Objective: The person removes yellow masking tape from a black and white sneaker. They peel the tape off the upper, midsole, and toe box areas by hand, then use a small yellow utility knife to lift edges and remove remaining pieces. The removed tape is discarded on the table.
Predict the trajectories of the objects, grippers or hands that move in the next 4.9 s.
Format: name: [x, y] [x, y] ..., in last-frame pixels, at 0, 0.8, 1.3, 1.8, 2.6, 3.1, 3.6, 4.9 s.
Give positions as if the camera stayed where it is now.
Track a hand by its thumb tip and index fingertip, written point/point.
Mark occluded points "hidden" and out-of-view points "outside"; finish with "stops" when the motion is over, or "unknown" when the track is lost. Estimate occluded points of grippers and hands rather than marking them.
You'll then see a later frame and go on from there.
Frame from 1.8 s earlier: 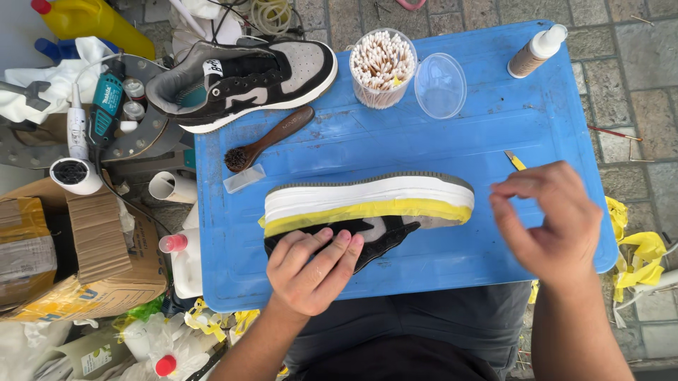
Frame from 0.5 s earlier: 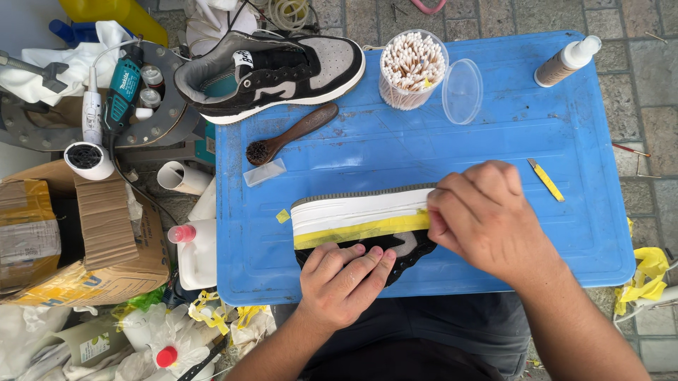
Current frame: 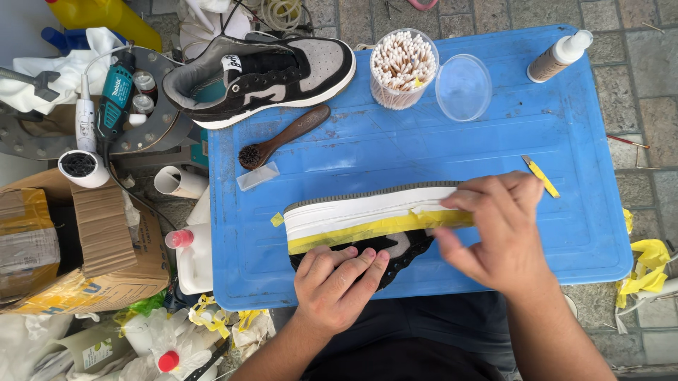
black and white sneaker: [376, 231] [383, 225] [390, 212] [386, 179] [402, 184] [377, 186] [368, 192] [413, 251]
yellow masking tape strip: [379, 226] [477, 208] [556, 211] [474, 210] [355, 284] [335, 268] [243, 265] [307, 291]
left hand: [384, 260]/[386, 256] [373, 253]/[385, 250] [346, 237]/[373, 207] [346, 159]/[361, 139] [372, 209]/[365, 174] [338, 266]/[338, 254] [225, 238]/[246, 246] [301, 270]/[305, 267]
right hand: [440, 224]/[452, 202] [517, 202]/[521, 209] [614, 209]/[610, 213] [510, 237]/[505, 233] [335, 349]/[329, 345] [366, 302]/[360, 275] [383, 217]/[372, 188] [411, 347]/[396, 322]

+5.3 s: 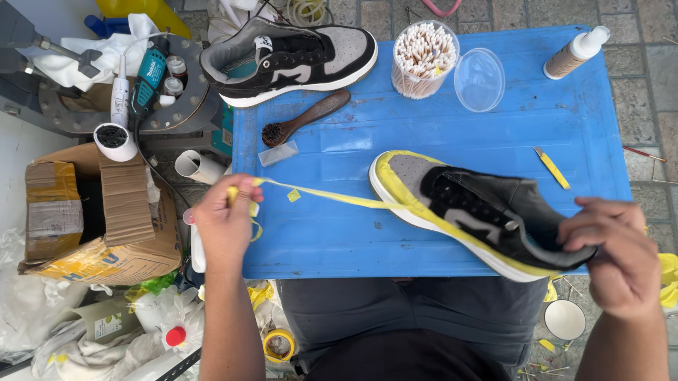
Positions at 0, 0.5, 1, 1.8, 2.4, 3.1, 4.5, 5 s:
black and white sneaker: [479, 215] [494, 195] [479, 198] [485, 186] [481, 178] [424, 172] [377, 186] [370, 178]
small yellow utility knife: [552, 168] [552, 168] [552, 168] hidden hidden [551, 160] [440, 224] [383, 206]
yellow masking tape strip: [312, 193] [165, 217] [191, 243] stops
yellow masking tape strip: hidden [483, 200] [467, 210] [495, 193] [490, 187] [420, 199] [375, 193] [365, 191]
left hand: [249, 179]/[253, 177] [168, 220]/[160, 207] [276, 195]/[273, 187] [424, 190]/[419, 187] [418, 189]/[419, 181] [440, 185]/[415, 153] [383, 166]/[366, 149] [379, 157]/[369, 142]
right hand: [595, 268]/[574, 245] [615, 208]/[591, 192] [601, 204]/[578, 201] [583, 177]/[556, 172] [588, 163]/[562, 158] [547, 166]/[567, 149] [454, 223]/[451, 220] [367, 224]/[357, 207]

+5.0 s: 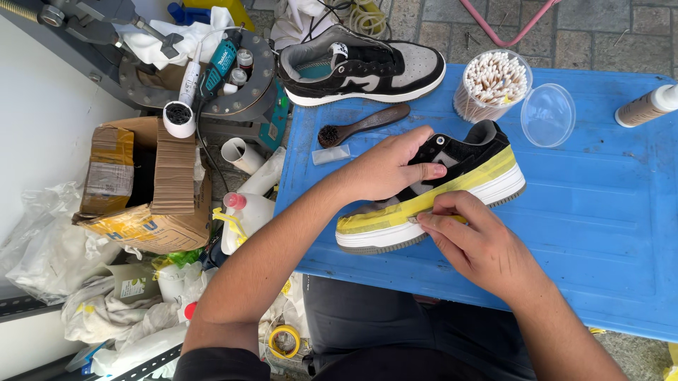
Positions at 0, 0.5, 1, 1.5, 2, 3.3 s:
black and white sneaker: [432, 190] [429, 189] [430, 189] [430, 194] [440, 204] [431, 227]
small yellow utility knife: [450, 219] [444, 215] [436, 206] [522, 205] [593, 242] [593, 242]
yellow masking tape strip: [424, 202] [418, 201] [414, 203] [427, 205] [413, 246] [520, 240]
left hand: [446, 172]/[435, 156] [444, 169]/[430, 156] [443, 172]/[429, 158] [446, 178]/[436, 164] [462, 224]/[455, 205] [406, 269]/[401, 242]
right hand: [425, 235]/[420, 217] [424, 231]/[406, 214] [421, 222]/[408, 207] [508, 208]/[513, 192] [486, 252]/[497, 247] [559, 239]/[570, 247]

